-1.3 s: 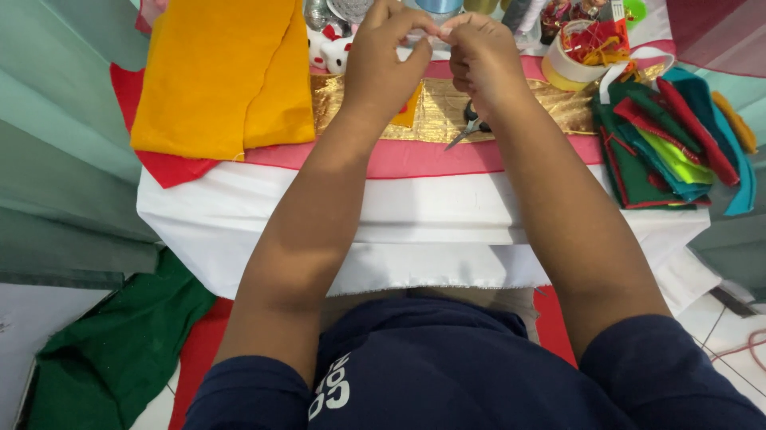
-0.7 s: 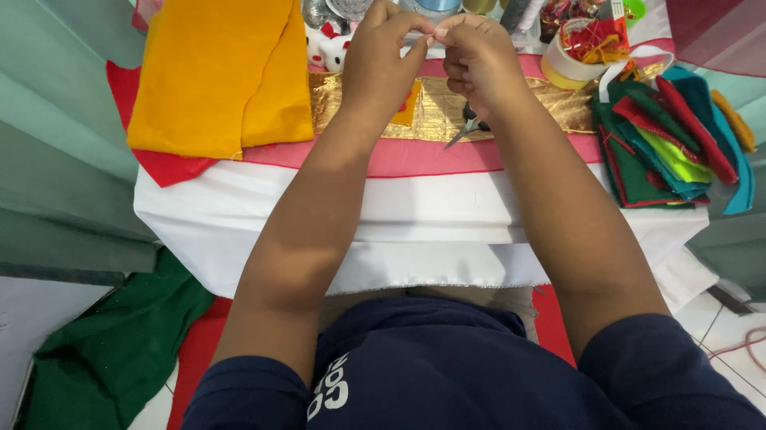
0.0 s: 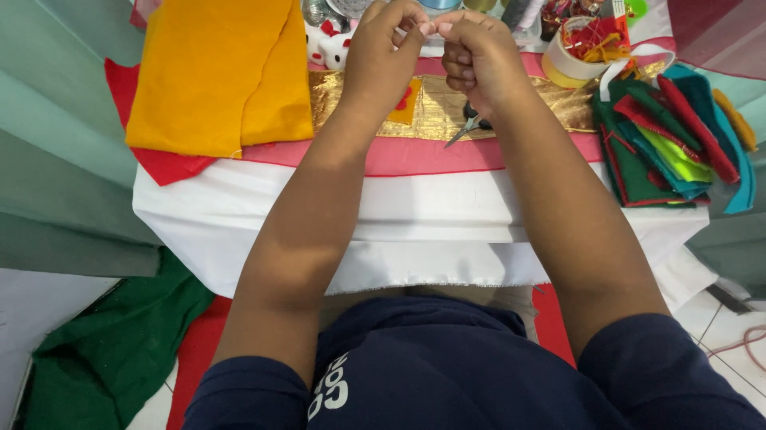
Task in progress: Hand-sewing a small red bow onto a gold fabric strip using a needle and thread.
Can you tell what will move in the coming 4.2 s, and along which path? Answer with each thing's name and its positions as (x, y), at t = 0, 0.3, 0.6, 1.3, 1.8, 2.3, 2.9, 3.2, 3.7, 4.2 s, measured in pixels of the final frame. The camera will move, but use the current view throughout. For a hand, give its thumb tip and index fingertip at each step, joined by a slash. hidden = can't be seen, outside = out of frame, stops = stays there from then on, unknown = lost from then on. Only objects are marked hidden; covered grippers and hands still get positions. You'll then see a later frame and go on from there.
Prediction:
sewing needle with thin white thread: (434, 27) (430, 30) (430, 29) (433, 26) (427, 23) (418, 22) (412, 32) stops
left hand: (426, 27)/(428, 30) (420, 31)/(426, 31) (422, 29)/(426, 31) (424, 26)/(429, 28) (410, 16)/(415, 21) (395, 10)/(402, 4) (389, 5)/(399, 4) (390, 4)/outside (410, 16)/(413, 15) (406, 16)/(410, 14)
right hand: (439, 26)/(437, 32) (432, 28)/(435, 37) (435, 26)/(441, 36) (439, 24)/(443, 36) (445, 24)/(442, 38) (434, 29)/(436, 39) (425, 42)/(429, 46) (424, 50)/(423, 50) (412, 46)/(412, 35) (420, 52)/(417, 53)

